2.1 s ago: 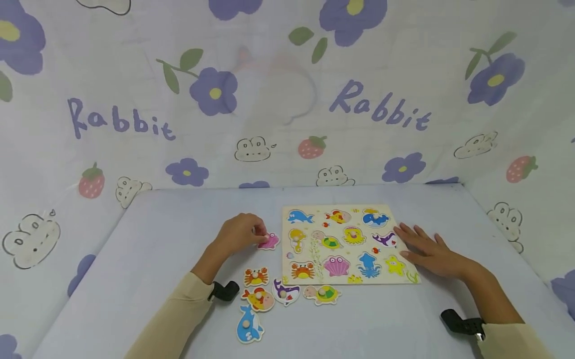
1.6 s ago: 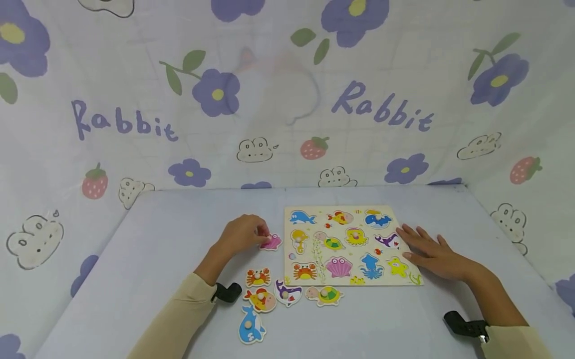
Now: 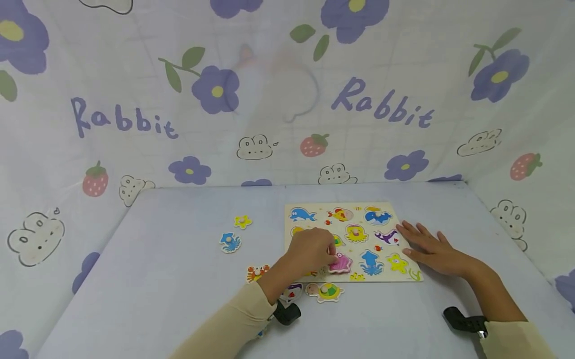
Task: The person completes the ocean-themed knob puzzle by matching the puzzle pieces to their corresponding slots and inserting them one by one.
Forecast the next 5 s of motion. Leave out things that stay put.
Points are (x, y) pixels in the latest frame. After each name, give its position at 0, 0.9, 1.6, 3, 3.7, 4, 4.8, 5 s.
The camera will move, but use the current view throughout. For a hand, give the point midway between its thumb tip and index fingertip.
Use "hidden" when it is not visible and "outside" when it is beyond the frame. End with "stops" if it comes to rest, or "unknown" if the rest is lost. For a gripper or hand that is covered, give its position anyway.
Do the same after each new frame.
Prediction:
left hand: (336, 253) (339, 255) (335, 245) (291, 272) (291, 281) stops

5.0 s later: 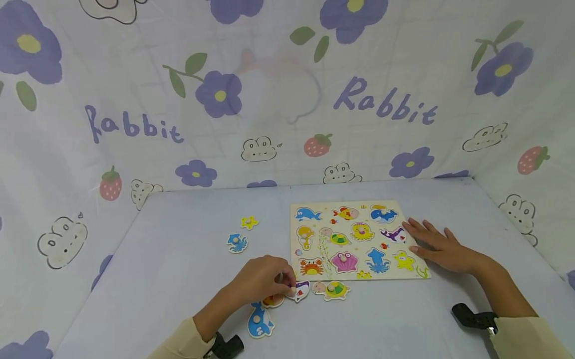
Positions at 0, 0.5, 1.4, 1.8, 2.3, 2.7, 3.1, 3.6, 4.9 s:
purple and white whale puzzle piece: (297, 290) (297, 275) (344, 238) (363, 235) (382, 233) (392, 234) (398, 236) (399, 236) (393, 236)
left hand: (298, 280) (299, 268) (342, 235) (359, 231) (377, 229) (385, 229) (391, 232) (392, 232) (356, 217)

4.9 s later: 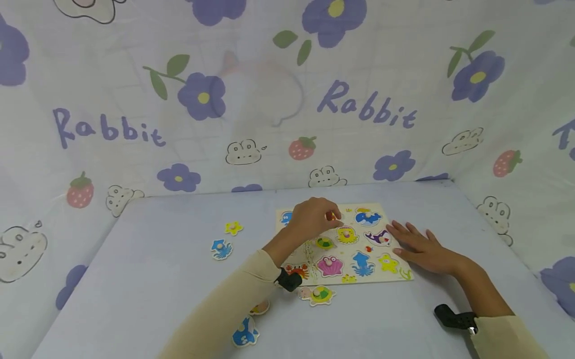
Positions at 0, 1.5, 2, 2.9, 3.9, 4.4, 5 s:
left hand: (341, 219) (242, 223) (242, 222) (243, 222) (246, 224) stops

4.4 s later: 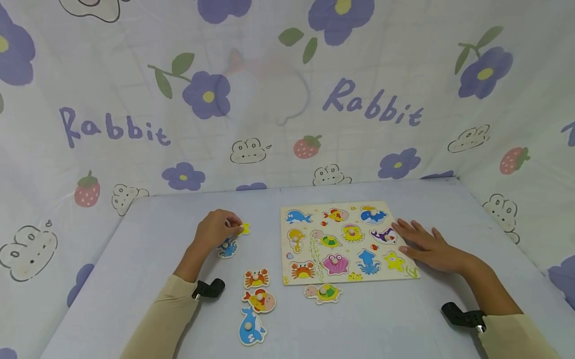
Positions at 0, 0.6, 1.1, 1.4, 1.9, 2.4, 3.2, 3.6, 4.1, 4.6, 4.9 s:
yellow starfish puzzle piece: (243, 228) (245, 229) (263, 224) (294, 232) (346, 252) (383, 263) (395, 263) stops
left hand: (251, 223) (252, 224) (269, 222) (296, 228) (344, 246) (377, 254) (388, 252) (390, 252) (389, 253) (383, 245) (359, 239)

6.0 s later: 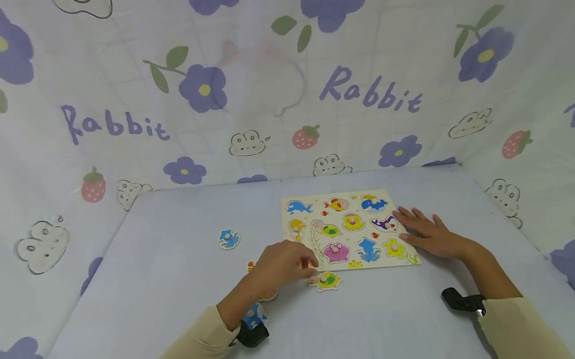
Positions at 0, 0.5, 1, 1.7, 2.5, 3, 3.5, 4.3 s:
green and yellow turtle puzzle piece: (326, 280) (328, 281) (328, 280) (332, 293) (333, 294) (327, 267) (326, 231) (328, 229)
left hand: (320, 263) (325, 270) (325, 270) (331, 279) (329, 280) (324, 255) (325, 225) (327, 222)

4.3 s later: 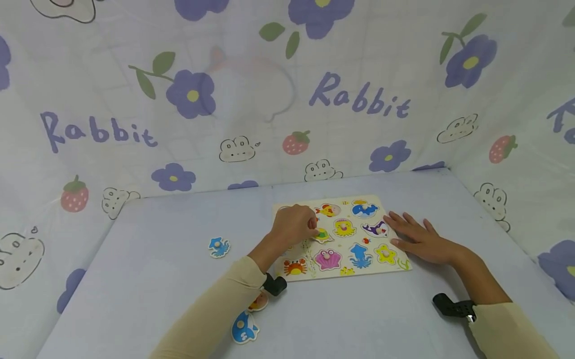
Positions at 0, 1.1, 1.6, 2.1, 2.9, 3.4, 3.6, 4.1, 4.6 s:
left hand: (318, 227) (319, 229) (305, 225) (263, 231) (228, 237) stops

